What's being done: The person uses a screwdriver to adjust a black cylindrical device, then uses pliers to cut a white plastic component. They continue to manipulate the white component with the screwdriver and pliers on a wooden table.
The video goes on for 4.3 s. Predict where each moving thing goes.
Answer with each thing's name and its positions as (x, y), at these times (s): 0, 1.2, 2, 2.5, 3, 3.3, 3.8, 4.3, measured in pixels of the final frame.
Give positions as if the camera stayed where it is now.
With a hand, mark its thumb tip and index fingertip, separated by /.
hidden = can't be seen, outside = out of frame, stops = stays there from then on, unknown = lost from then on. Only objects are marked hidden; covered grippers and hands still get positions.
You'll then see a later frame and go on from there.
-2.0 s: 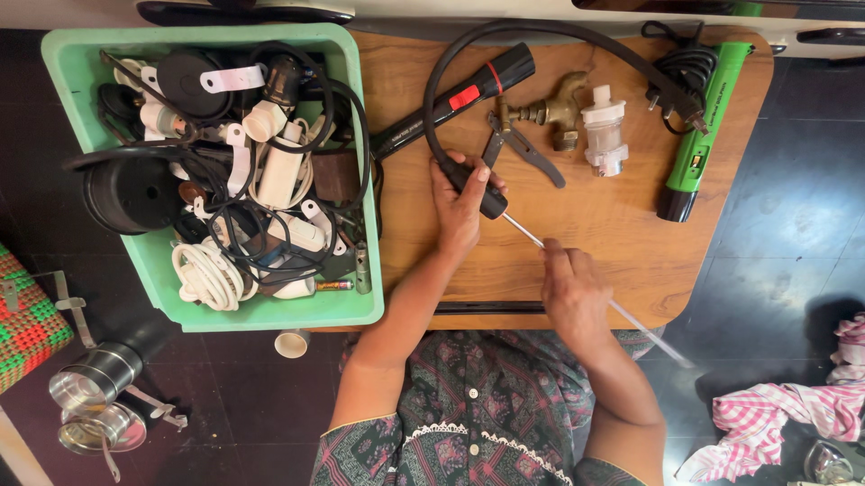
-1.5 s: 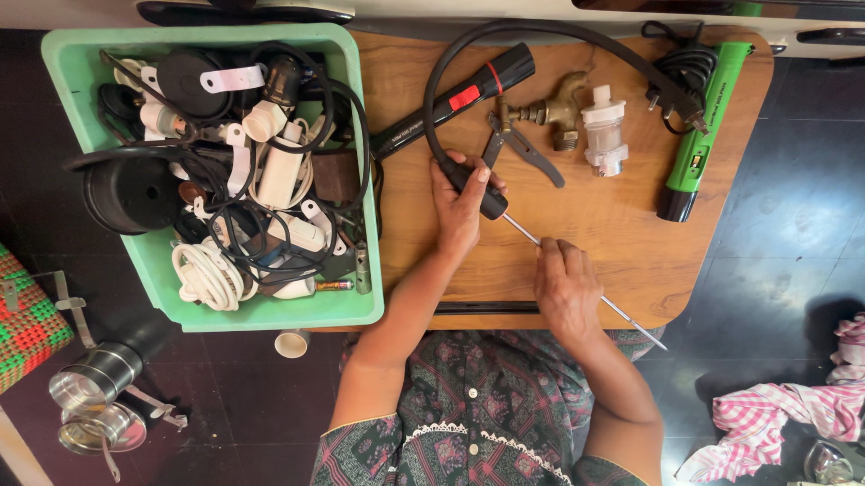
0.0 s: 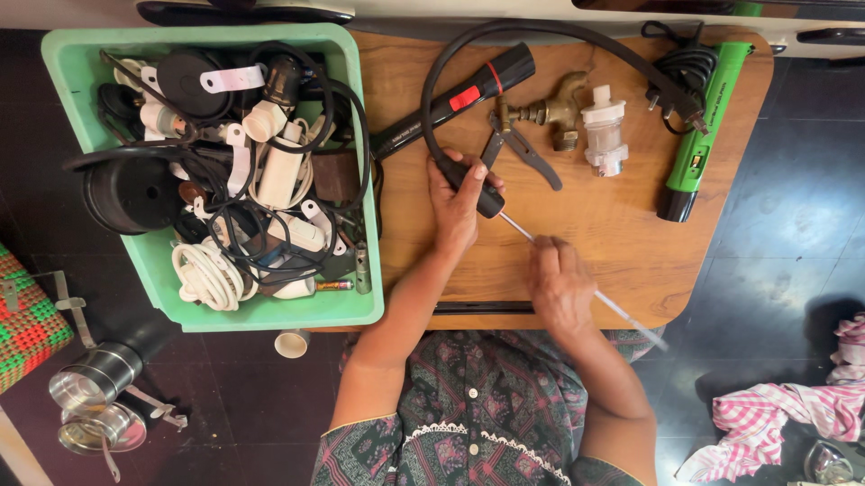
long thin metal rod screwdriver: (582, 281) (577, 286) (572, 290) (584, 292) (581, 293) (604, 278) (581, 285) (584, 288)
right hand: (534, 246)/(541, 237) (530, 246)/(530, 233) (526, 246)/(533, 234) (526, 250)/(535, 231) (516, 248)/(532, 236) (545, 239)/(548, 231) (532, 244)/(540, 238) (526, 246)/(540, 235)

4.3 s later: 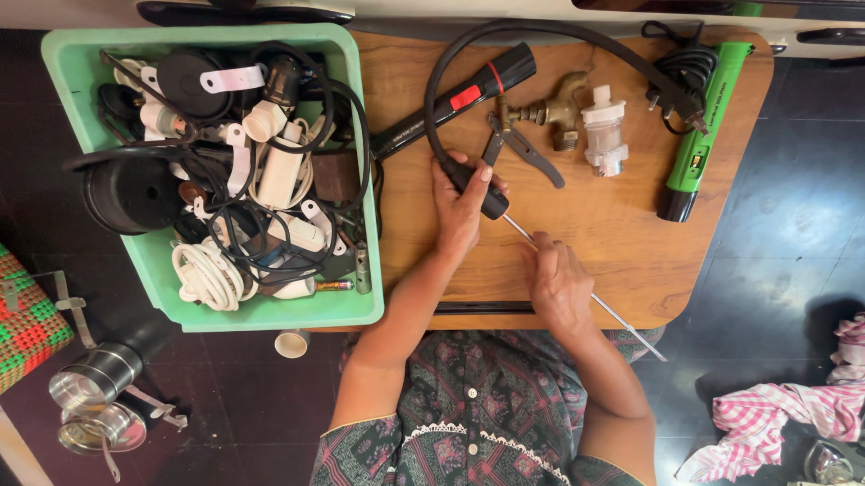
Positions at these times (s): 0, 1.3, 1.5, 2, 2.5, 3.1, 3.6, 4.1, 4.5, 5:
black cable lock: (491, 200) (496, 203) (494, 202) (493, 202) (489, 201) (488, 203) (488, 203) (488, 203) (489, 204) (466, 203)
long thin metal rod screwdriver: (584, 288) (579, 287) (577, 287) (586, 283) (589, 274) (593, 278) (593, 281) (585, 276) (595, 272) (603, 222)
left hand: (486, 169)/(464, 158) (491, 175)/(469, 163) (490, 174)/(468, 162) (491, 175)/(468, 162) (486, 171)/(464, 159) (484, 171)/(463, 159) (483, 171)/(462, 159) (484, 173)/(464, 160) (487, 172)/(465, 159) (458, 165)/(446, 156)
right hand: (526, 246)/(540, 235) (537, 250)/(536, 240) (531, 247)/(540, 239) (531, 243)/(543, 238) (536, 241)/(540, 229) (534, 244)/(547, 236) (537, 243)/(550, 234) (535, 245)/(555, 238) (536, 244)/(545, 229) (534, 243)/(520, 220)

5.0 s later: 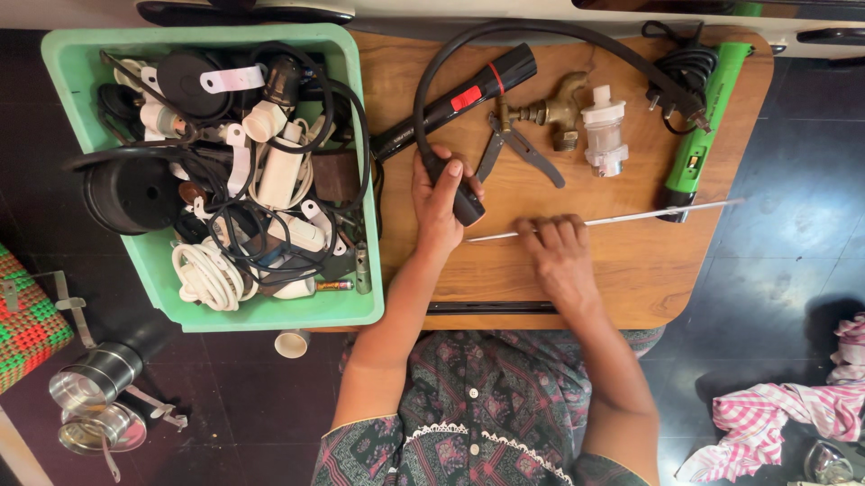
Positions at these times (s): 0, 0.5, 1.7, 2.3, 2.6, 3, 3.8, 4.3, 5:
black cable lock: (465, 203) (475, 202) (484, 195) (486, 195) (479, 196) (480, 197) (469, 193) (482, 193) (478, 194)
long thin metal rod screwdriver: (603, 221) (605, 195) (589, 295) (582, 294) (588, 304) (587, 306) (595, 285) (625, 298) (597, 281)
left hand: (457, 164)/(445, 155) (467, 166)/(452, 155) (477, 166)/(457, 153) (475, 167)/(459, 155) (463, 167)/(455, 155) (461, 166)/(454, 156) (459, 162)/(446, 151) (476, 165)/(456, 155) (470, 162)/(453, 152)
right hand: (533, 242)/(520, 219) (507, 201)/(525, 179) (552, 279)/(540, 243) (548, 269)/(548, 245) (550, 274)/(549, 250) (548, 275)/(544, 243) (531, 246)/(537, 240) (551, 248)/(550, 234) (532, 243)/(543, 231)

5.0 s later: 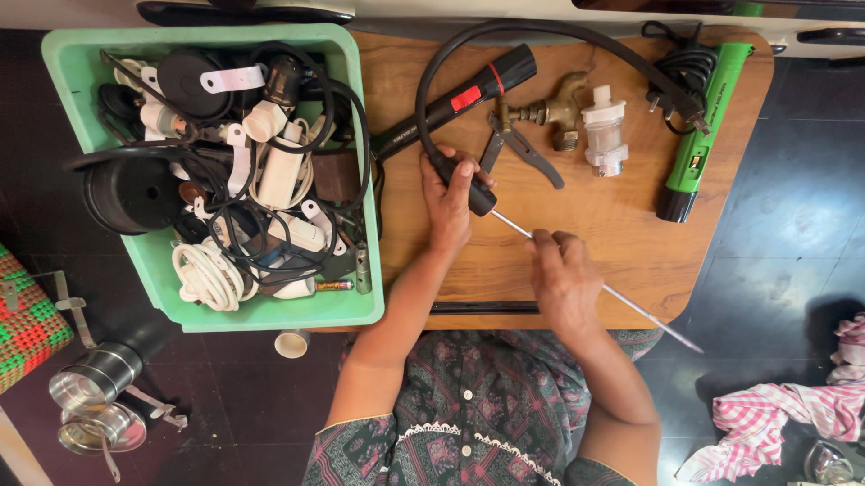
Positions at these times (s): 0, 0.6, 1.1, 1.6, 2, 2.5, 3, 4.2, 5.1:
black cable lock: (477, 194) (483, 197) (484, 197) (457, 199) (457, 200) (458, 200) (457, 200) (447, 223) (443, 204)
long thin metal rod screwdriver: (596, 281) (583, 289) (578, 284) (614, 281) (577, 274) (613, 220) (611, 170) stops
left hand: (469, 162)/(452, 152) (477, 169)/(456, 154) (479, 171)/(457, 157) (445, 160)/(438, 154) (447, 161)/(439, 153) (449, 161)/(441, 154) (447, 163)/(440, 154) (452, 207)/(449, 182) (419, 190)/(459, 153)
right hand: (531, 243)/(542, 231) (536, 254)/(541, 240) (532, 248)/(536, 239) (558, 274)/(545, 286) (539, 327)/(540, 335) (593, 281)/(594, 289) (601, 236)/(589, 222) (676, 148)/(692, 135) (488, 267)/(504, 254)

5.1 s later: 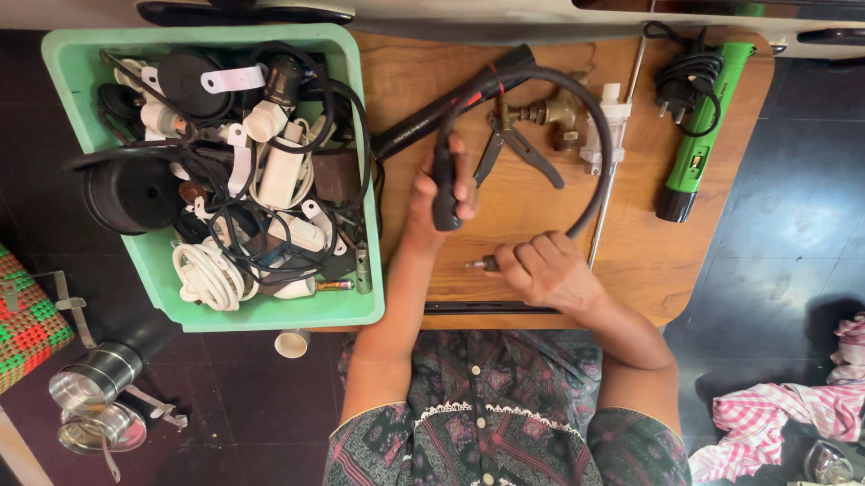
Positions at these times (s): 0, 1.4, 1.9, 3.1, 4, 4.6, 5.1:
black cable lock: (445, 200) (468, 204) (456, 205) (588, 238) (635, 191) (571, 133) (577, 125)
clear and white plastic filter: (607, 131) (607, 131) (607, 131) (607, 131) (555, 125) (543, 130) (544, 124)
brass tap: (557, 112) (557, 112) (557, 112) (557, 112) (512, 110) (495, 111) (495, 111)
flat metal cutting pliers: (511, 142) (511, 142) (511, 142) (511, 142) (470, 159) (460, 154) (459, 157)
black flashlight with red switch: (457, 101) (457, 101) (457, 101) (457, 101) (451, 91) (449, 79) (449, 79)
left hand: (420, 186)/(460, 149) (459, 181)/(449, 161) (448, 181)/(448, 157) (511, 195)/(523, 161) (572, 160)/(573, 108) (551, 168)/(563, 118) (563, 167)/(558, 110)
right hand: (490, 263)/(505, 249) (475, 235)/(498, 238) (486, 242)/(506, 214) (724, 160)/(725, 152) (804, 256)/(807, 226) (645, 205)/(685, 193) (576, 196)/(584, 191)

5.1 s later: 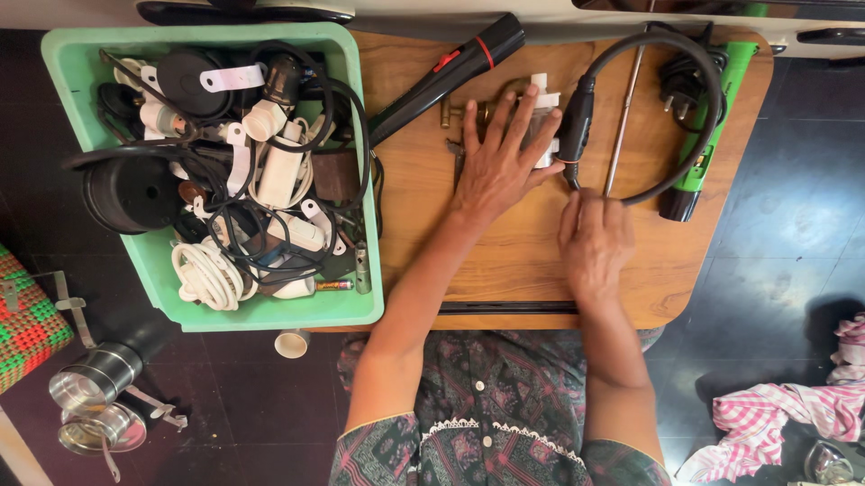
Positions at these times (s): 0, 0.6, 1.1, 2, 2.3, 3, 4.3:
small white plastic component: (297, 232) (297, 232) (302, 234) (450, 242) (414, 183) (541, 201) (502, 207)
left hand: (562, 167)/(558, 109) (442, 207)/(451, 163) (282, 214)/(264, 164) (435, 258)/(438, 236) (412, 205)/(407, 178) (541, 206)/(551, 181) (510, 214)/(505, 185)
right hand: (576, 196)/(584, 191) (590, 197)/(597, 187) (575, 199)/(577, 191) (554, 221)/(557, 210) (555, 202)/(556, 197) (567, 213)/(560, 196) (508, 250)/(517, 229)

